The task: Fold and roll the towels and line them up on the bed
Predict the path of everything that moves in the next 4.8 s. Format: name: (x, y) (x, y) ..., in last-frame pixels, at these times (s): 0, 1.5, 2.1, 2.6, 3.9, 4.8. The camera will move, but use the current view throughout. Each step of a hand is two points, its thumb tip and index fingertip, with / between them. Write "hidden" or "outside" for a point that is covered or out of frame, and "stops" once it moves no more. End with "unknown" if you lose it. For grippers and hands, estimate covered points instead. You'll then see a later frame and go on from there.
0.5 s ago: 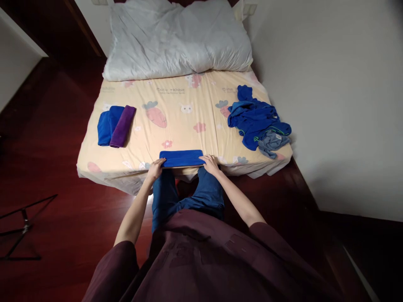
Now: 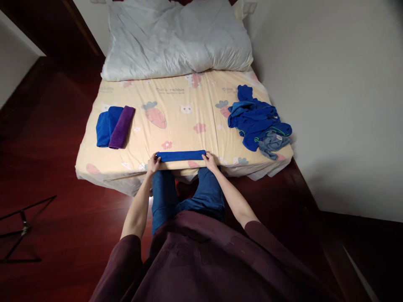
blue towel: (181, 156) (179, 156) (182, 155) (165, 137) (123, 123) (133, 113)
left hand: (160, 157)/(159, 153) (167, 166)/(162, 158) (165, 150)/(165, 155) (156, 130)/(154, 129) (111, 120)/(91, 107) (142, 120)/(142, 116)
right hand: (201, 154)/(202, 157) (197, 153)/(193, 150) (199, 160)/(195, 152) (180, 156)/(181, 152) (137, 146)/(145, 135) (181, 149)/(182, 142)

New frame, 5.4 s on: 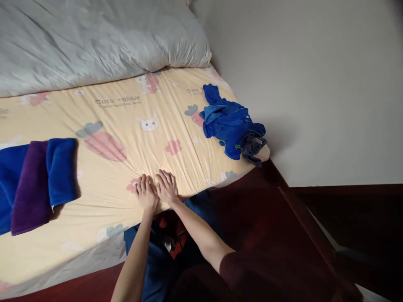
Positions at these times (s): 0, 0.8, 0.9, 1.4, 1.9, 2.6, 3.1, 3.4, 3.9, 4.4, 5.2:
blue towel: (232, 123) (232, 123) (232, 123) (229, 122) (256, 84) (212, 145) (201, 165) (200, 165) (204, 210) (219, 271) outside
left hand: (155, 185)/(150, 177) (152, 184)/(149, 175) (152, 184)/(149, 175) (152, 185)/(149, 175) (153, 185)/(148, 176) (153, 185)/(149, 176) (153, 186)/(149, 177) (172, 212)/(170, 202) (196, 292)/(185, 279) outside outside
right hand: (157, 183)/(155, 175) (196, 158)/(197, 151) (213, 142)/(218, 134) (229, 125)/(229, 119) (290, 48)/(291, 38) (204, 162)/(205, 166) (191, 186)/(193, 191) (190, 186)/(193, 191) (198, 276)/(204, 278) outside outside

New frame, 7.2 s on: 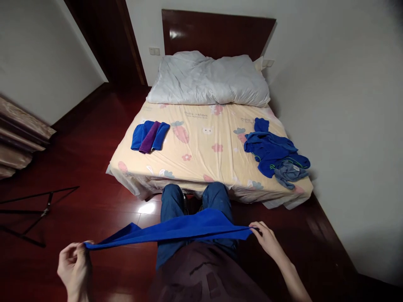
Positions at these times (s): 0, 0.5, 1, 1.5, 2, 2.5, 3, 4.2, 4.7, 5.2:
blue towel: (176, 229) (184, 218) (206, 167) (209, 191) (210, 147) (205, 138) (204, 149) (205, 152) stops
left hand: (86, 240)/(80, 242) (109, 205)/(109, 202) (120, 154)/(119, 153) (121, 170)/(120, 168) (145, 124)/(143, 128) (155, 143)/(154, 146) (157, 160)/(157, 162) (193, 164)/(192, 157) (172, 163)/(168, 155) (170, 164)/(167, 157)
right hand: (251, 226)/(249, 227) (262, 198)/(260, 196) (280, 163)/(279, 163) (292, 183)/(288, 181) (271, 139)/(272, 141) (256, 156)/(257, 155) (251, 168)/(250, 170) (197, 163)/(198, 156) (234, 165)/(237, 159) (236, 163)/(244, 161)

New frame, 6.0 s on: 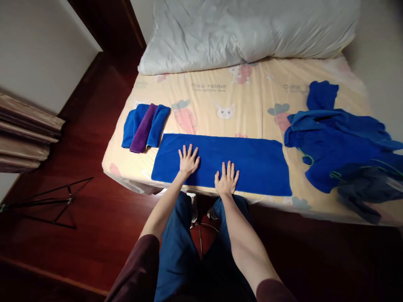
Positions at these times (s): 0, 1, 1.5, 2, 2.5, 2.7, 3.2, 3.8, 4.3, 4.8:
left hand: (199, 158)/(198, 148) (179, 162)/(175, 152) (178, 162)/(175, 151) (178, 164)/(175, 152) (177, 165)/(175, 153) (177, 163)/(174, 152) (194, 226)/(189, 209) (186, 227)/(178, 212) stops
right hand: (219, 172)/(224, 162) (218, 170)/(223, 159) (252, 144)/(262, 138) (269, 139)/(276, 134) (269, 184)/(278, 175) (270, 181)/(280, 174) (231, 234)/(239, 219) (228, 236)/(233, 218) stops

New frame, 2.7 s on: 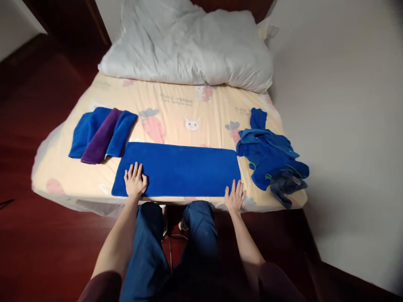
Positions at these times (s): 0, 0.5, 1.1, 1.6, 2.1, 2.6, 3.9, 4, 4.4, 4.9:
blue towel: (180, 170) (180, 170) (180, 170) (180, 170) (180, 170) (180, 170) (183, 170) (183, 170) (186, 168) (191, 175)
left hand: (144, 174)/(141, 162) (162, 242)/(156, 223) (153, 245)/(144, 229) (156, 241)/(148, 226) (154, 244)/(146, 228) (189, 214)/(189, 209) (184, 195)/(187, 192) (184, 196)/(187, 193) (182, 197)/(186, 197) (134, 179)/(132, 180)
right hand: (228, 186)/(235, 179) (198, 241)/(205, 225) (196, 244)/(200, 225) (197, 242)/(200, 224) (196, 241)/(200, 223) (203, 210)/(200, 209) (185, 145)/(186, 141) (186, 144)/(187, 140) (190, 137)/(191, 134) (233, 118)/(235, 116)

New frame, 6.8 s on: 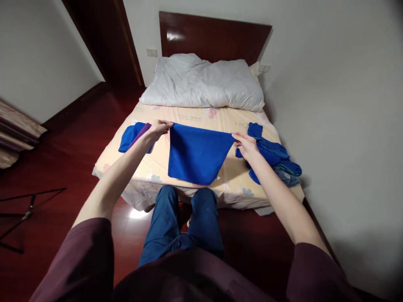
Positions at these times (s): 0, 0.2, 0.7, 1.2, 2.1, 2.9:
blue towel: (197, 154) (199, 130) (194, 158) (193, 160) stops
left hand: (177, 123)/(171, 126) (176, 110)/(173, 112) (174, 170)/(172, 172) (174, 173)/(172, 174) (180, 148)/(176, 151) (188, 145)/(186, 141)
right hand: (229, 134)/(234, 134) (233, 123)/(237, 124) (211, 175)/(215, 177) (212, 178)/(217, 178) (208, 152)/(211, 153) (205, 147)/(206, 143)

